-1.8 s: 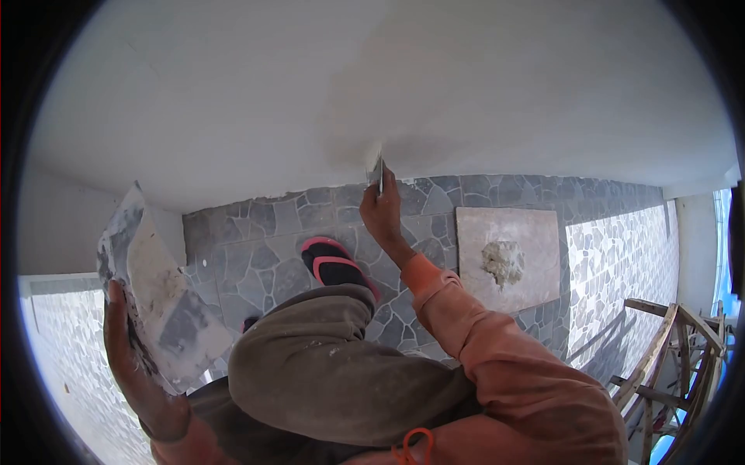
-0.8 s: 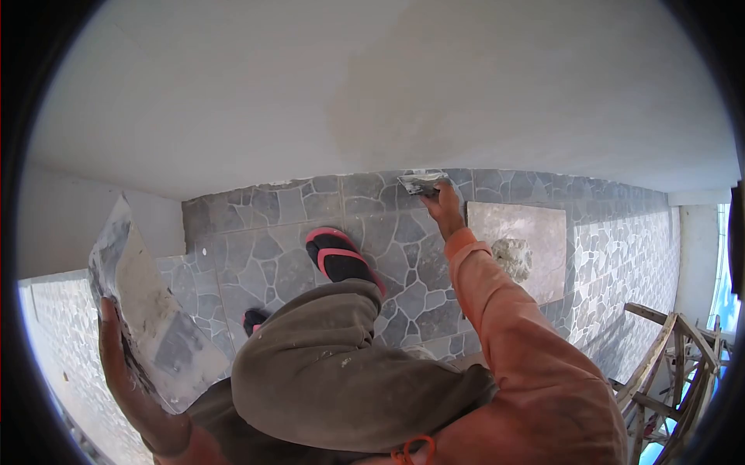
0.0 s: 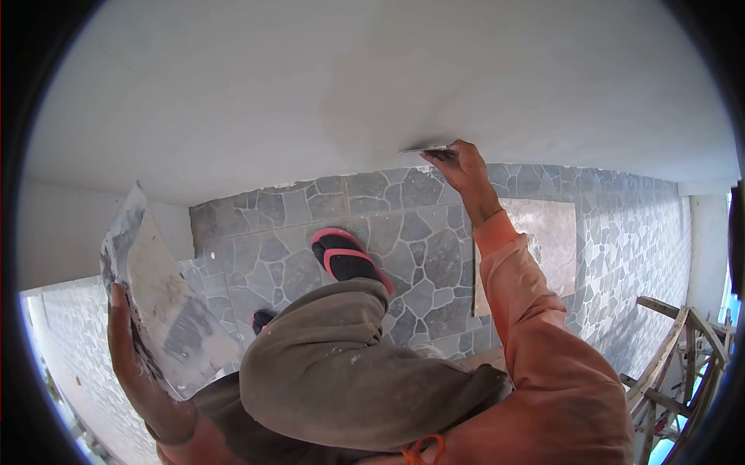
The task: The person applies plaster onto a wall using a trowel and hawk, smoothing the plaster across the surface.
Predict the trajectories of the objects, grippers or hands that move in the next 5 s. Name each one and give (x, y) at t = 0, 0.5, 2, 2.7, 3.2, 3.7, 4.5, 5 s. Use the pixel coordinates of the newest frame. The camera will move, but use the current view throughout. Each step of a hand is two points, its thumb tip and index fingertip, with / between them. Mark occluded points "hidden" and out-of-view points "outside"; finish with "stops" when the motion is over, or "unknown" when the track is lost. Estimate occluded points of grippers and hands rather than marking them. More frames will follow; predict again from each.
small dark metal scraper blade (trowel): (431, 151) (427, 179) (415, 172) (411, 185) (407, 161) (408, 193) (415, 181) (398, 173)
left hand: (158, 336)/(116, 289) (173, 336)/(117, 294) (168, 334)/(115, 293) (158, 334)/(106, 293) (156, 334)/(111, 295) (159, 337)/(110, 295) (147, 336)/(107, 296) (140, 332)/(106, 289)
right hand: (452, 143)/(440, 134) (444, 178)/(437, 170) (426, 162)/(420, 155) (432, 182)/(421, 171) (421, 153)/(412, 147) (426, 185)/(417, 179) (431, 177)/(422, 168) (408, 165)/(402, 156)

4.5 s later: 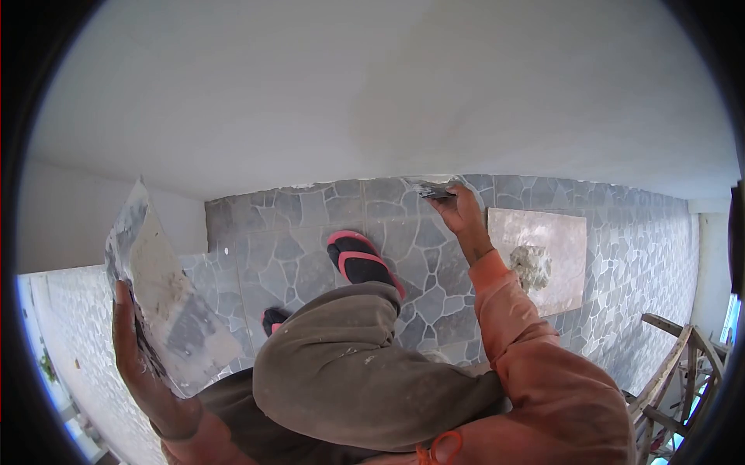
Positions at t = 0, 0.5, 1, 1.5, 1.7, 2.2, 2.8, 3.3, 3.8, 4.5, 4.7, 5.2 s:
large plaster-covered metal plate (hawk): (165, 293) (165, 292) (164, 292) (164, 298) (163, 295) (164, 289) (203, 292) (232, 315) (126, 410) (111, 355) (107, 336) (106, 353)
small dark metal scraper blade (trowel): (434, 189) (417, 180) (420, 184) (457, 164) (483, 167) (457, 190) (468, 218) (526, 277) outside (383, 196) (484, 188) (428, 373)
left hand: (164, 333)/(124, 290) (157, 328)/(122, 283) (168, 330)/(121, 287) (172, 340)/(123, 293) (167, 335)/(122, 291) (193, 335)/(123, 286) (155, 307)/(165, 264) (164, 305)/(200, 273) (107, 418)/(126, 382) (75, 362)/(83, 316) (72, 354)/(76, 302) (82, 364)/(93, 342)
right hand: (449, 187)/(441, 177) (427, 172)/(422, 163) (430, 174)/(424, 168) (478, 157)/(466, 152) (503, 170)/(491, 158) (471, 188)/(463, 181) (493, 223)/(482, 200) (595, 290)/(563, 214) unknown

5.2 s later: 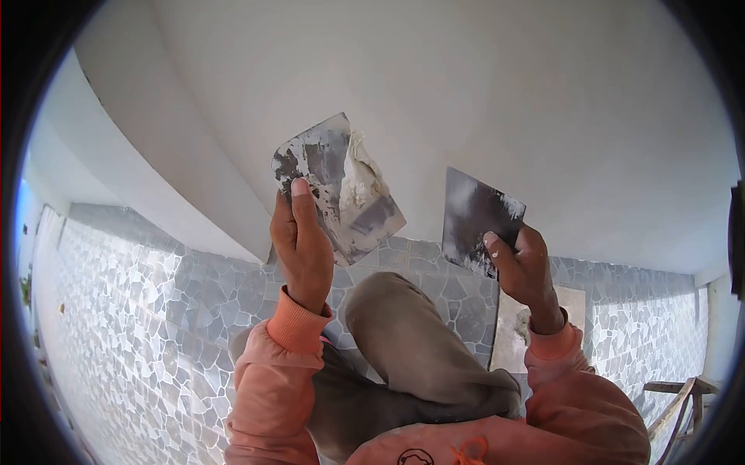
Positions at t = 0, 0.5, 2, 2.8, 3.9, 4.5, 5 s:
large plaster-covered metal plate (hawk): (339, 188) (329, 171) (374, 215) (364, 207) (339, 227) (334, 216) (332, 215)
small dark metal scraper blade (trowel): (481, 221) (411, 224) (422, 208) (435, 187) (381, 213) (461, 200) (374, 220)
left hand: (302, 187)/(316, 187) (302, 203)/(312, 197) (337, 247)/(366, 203) (326, 249)/(344, 209) (309, 212)/(326, 207) (300, 201)/(315, 196) (305, 201)/(322, 207)
right hand: (492, 237)/(486, 231) (431, 230)/(423, 220) (451, 193)/(438, 193) (475, 180)/(455, 168) (418, 228)/(376, 206) (478, 219)/(468, 197) (418, 232)/(376, 217)

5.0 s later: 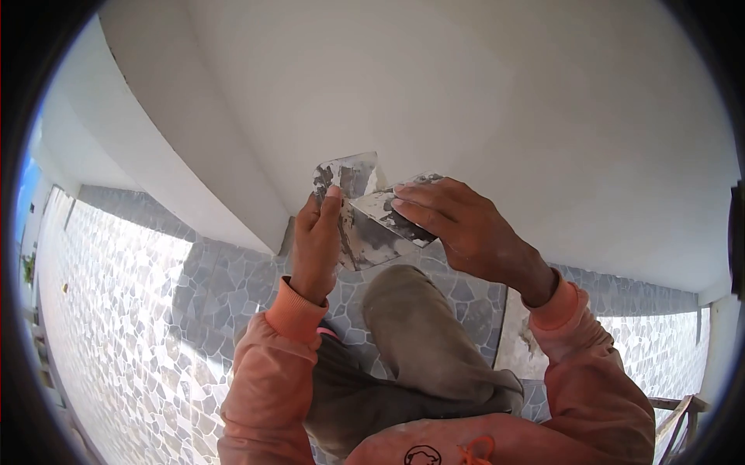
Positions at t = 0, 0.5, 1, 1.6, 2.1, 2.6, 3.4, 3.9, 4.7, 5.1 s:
large plaster-covered metal plate (hawk): (359, 203) (352, 207) (322, 193) (322, 200) (326, 200) (331, 199) (330, 198) (331, 194) (328, 201) (340, 199)
small dark metal scraper blade (trowel): (402, 209) (383, 221) (427, 212) (413, 255) (411, 246) (408, 238) (413, 231) (421, 206) (427, 248) (428, 242)
left hand: (334, 188)/(349, 195) (327, 190)/(343, 197) (296, 183)/(305, 186) (300, 184)/(295, 185) (301, 184)/(294, 185) (307, 183)/(302, 182) (305, 181)/(304, 181) (307, 175)/(313, 176) (305, 182)/(298, 184) (317, 179)/(310, 182)
right hand: (442, 224)/(405, 206) (430, 213)/(392, 216) (455, 206)/(440, 203) (426, 255)/(424, 254) (422, 249)/(420, 247) (407, 245)/(417, 245) (420, 234)/(418, 227) (436, 199)/(431, 194) (438, 246)/(436, 242) (434, 241)/(432, 234)

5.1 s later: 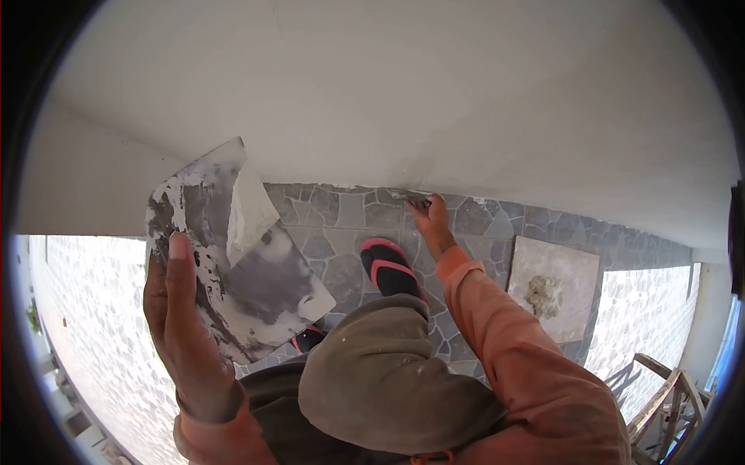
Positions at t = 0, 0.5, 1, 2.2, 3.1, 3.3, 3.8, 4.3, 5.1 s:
large plaster-covered metal plate (hawk): (234, 251) (234, 258) (227, 278) (244, 252) (236, 259) (239, 254) (249, 255) (255, 250) (251, 263)
small dark metal scraper blade (trowel): (413, 199) (416, 188) (435, 166) (410, 187) (425, 210) (421, 201) (426, 180) (427, 213) (450, 179)
left hand: (170, 251)/(178, 231) (170, 256)/(181, 228) (157, 269)/(182, 241) (179, 248)/(188, 226) (170, 257)/(179, 233) (175, 258)/(187, 229) (184, 253)/(189, 223) (191, 243)/(201, 221) (188, 265)/(194, 224)
right hand: (422, 197)/(418, 187) (429, 190)/(423, 179) (458, 164)/(449, 151) (412, 190)/(417, 187) (428, 212)/(433, 208) (422, 206)/(434, 201) (429, 178)/(432, 176) (446, 210)/(438, 202) (472, 174)/(463, 164)

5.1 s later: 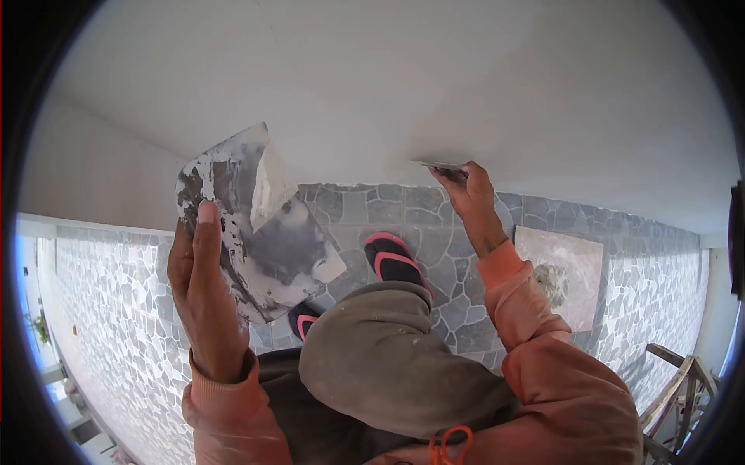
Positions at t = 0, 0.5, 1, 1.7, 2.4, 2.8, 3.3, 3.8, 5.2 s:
large plaster-covered metal plate (hawk): (257, 226) (250, 223) (254, 223) (263, 244) (254, 270) (264, 308) (223, 253) (233, 251) (308, 276)
small dark metal scraper blade (trowel): (441, 167) (419, 195) (421, 172) (492, 190) (316, 270) (392, 202) (512, 189) (370, 278) (416, 246)
left hand: (204, 222)/(210, 195) (194, 219)/(199, 205) (200, 211)/(214, 193) (209, 223)/(239, 210) (205, 252)/(234, 236) (184, 279)/(217, 259) (176, 251)/(202, 244) (227, 309)/(197, 259) (255, 315)/(270, 294)
right hand: (461, 161)/(453, 153) (425, 190)/(426, 187) (438, 162)/(430, 156) (491, 247)/(495, 200) (371, 312)/(281, 304) (430, 221)/(391, 178) (554, 201)/(534, 158) (429, 274)/(394, 246) (490, 237)/(445, 203)

